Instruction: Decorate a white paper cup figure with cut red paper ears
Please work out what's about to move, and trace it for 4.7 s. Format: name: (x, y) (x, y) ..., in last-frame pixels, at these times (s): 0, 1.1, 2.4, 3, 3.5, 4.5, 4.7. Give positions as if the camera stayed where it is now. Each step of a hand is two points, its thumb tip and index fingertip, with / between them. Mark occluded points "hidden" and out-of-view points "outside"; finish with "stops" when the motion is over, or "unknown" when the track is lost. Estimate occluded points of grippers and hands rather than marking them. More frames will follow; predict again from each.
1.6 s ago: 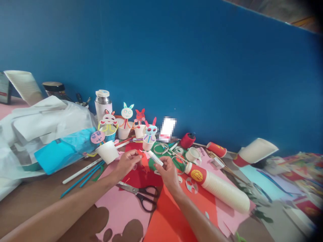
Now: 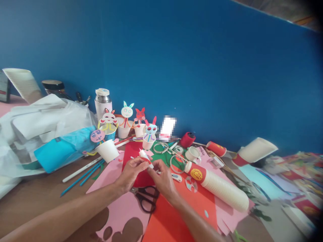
white glue stick: (146, 159) (146, 158) (158, 163) stops
right hand: (149, 167)/(151, 168) (154, 165)/(150, 176) (158, 167)/(158, 159) (155, 169)/(153, 161) stops

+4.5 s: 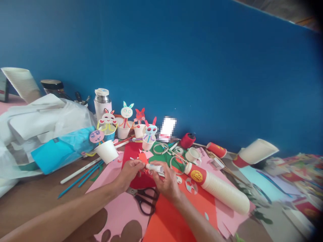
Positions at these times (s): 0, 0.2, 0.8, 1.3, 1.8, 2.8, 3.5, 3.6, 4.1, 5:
white glue stick: (155, 167) (157, 166) (155, 167) (157, 166) (156, 167) (155, 157) (148, 160) stops
left hand: (145, 163)/(145, 170) (146, 163)/(146, 170) (146, 163)/(146, 169) (146, 164)/(146, 170) (145, 164)/(146, 169) (146, 161)/(147, 163) (147, 160)/(148, 166) stops
right hand: (155, 170)/(153, 164) (156, 170)/(154, 163) (155, 171)/(153, 164) (156, 170)/(154, 163) (156, 170)/(154, 163) (159, 168)/(154, 162) (157, 162)/(149, 170) (155, 163)/(148, 173) (147, 170)/(151, 171) (154, 164)/(149, 174)

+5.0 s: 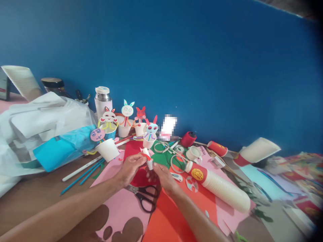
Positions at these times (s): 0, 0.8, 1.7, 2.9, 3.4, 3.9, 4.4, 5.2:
white glue stick: (148, 160) (148, 159) (148, 160) (150, 159) (154, 163) (153, 165) (154, 162) (155, 154)
red paper ear: (147, 158) (147, 157) (147, 158) (149, 166) (151, 171) (151, 172) (152, 170) (147, 160)
left hand: (148, 159)/(150, 166) (147, 158)/(147, 163) (146, 157)/(148, 162) (149, 166)/(149, 172) (151, 171)/(152, 177) (151, 172)/(152, 177) (151, 170)/(151, 175) (147, 161)/(146, 168)
right hand: (155, 162)/(149, 173) (150, 165)/(152, 172) (149, 168)/(151, 171) (162, 156)/(160, 157) (159, 159)/(156, 159) (156, 163)/(153, 161) (159, 160)/(156, 159) (155, 163)/(152, 164)

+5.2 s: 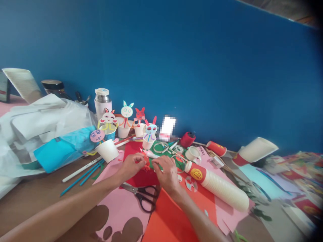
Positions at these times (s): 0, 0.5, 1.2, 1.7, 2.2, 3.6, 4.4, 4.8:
white paper cup figure with pink face: (107, 149) (107, 149) (107, 149) (114, 154) (121, 158) (147, 177) (149, 175) (148, 178)
red paper ear: (147, 160) (149, 164) hidden hidden (157, 158) (163, 153) stops
left hand: (146, 161)/(145, 168) (147, 164)/(150, 170) (123, 137)/(124, 141) unknown
right hand: (154, 163)/(152, 164) (150, 168)/(150, 164) (155, 164)/(152, 166) (153, 166)/(151, 168) (160, 159)/(157, 163) (168, 152)/(166, 154) (166, 153)/(168, 149) (166, 153)/(166, 152)

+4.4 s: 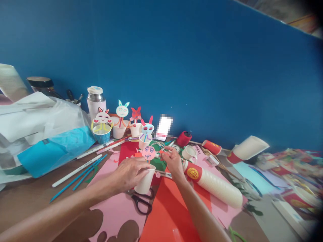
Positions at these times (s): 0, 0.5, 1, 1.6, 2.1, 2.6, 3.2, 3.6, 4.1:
white paper cup figure with pink face: (145, 178) (143, 182) (142, 182) (144, 185) (143, 180) (138, 186) (135, 190) (134, 193) (135, 194)
red paper ear: (160, 153) (160, 153) (161, 153) hidden hidden hidden hidden (158, 158) (152, 162)
left hand: (148, 169)/(154, 169) (148, 172)/(154, 172) (148, 171)/(152, 172) (150, 173)/(147, 179) (142, 149)/(144, 151) (146, 159)/(147, 163) (144, 162)/(144, 167) (145, 166)/(141, 172) (147, 169)/(141, 175)
right hand: (163, 153)/(164, 149) (163, 153)/(163, 152) (164, 152)/(161, 153) (154, 158)/(151, 159) (154, 159)/(150, 159) (149, 164)/(145, 165) (147, 168)/(143, 169) (161, 154)/(158, 154) (154, 159)/(154, 160)

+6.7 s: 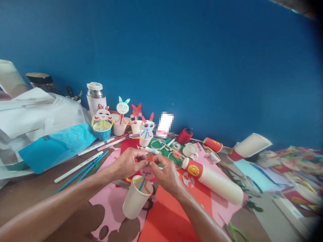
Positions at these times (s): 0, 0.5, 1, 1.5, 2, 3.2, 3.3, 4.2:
white paper cup figure with pink face: (138, 194) (139, 191) (138, 191) (139, 188) (144, 179) stops
red paper ear: (150, 157) (152, 155) (152, 155) (154, 154) (160, 148) stops
red paper ear: hidden hidden hidden hidden (136, 148) (141, 153) stops
left hand: (147, 163)/(143, 169) (130, 154)/(131, 157) (124, 165)/(125, 165) (128, 161)/(126, 162) (136, 147)/(131, 149) unknown
right hand: (152, 162)/(154, 169) (154, 159)/(154, 165) (152, 160)/(154, 165) (155, 159)/(155, 164) (160, 152)/(161, 158) stops

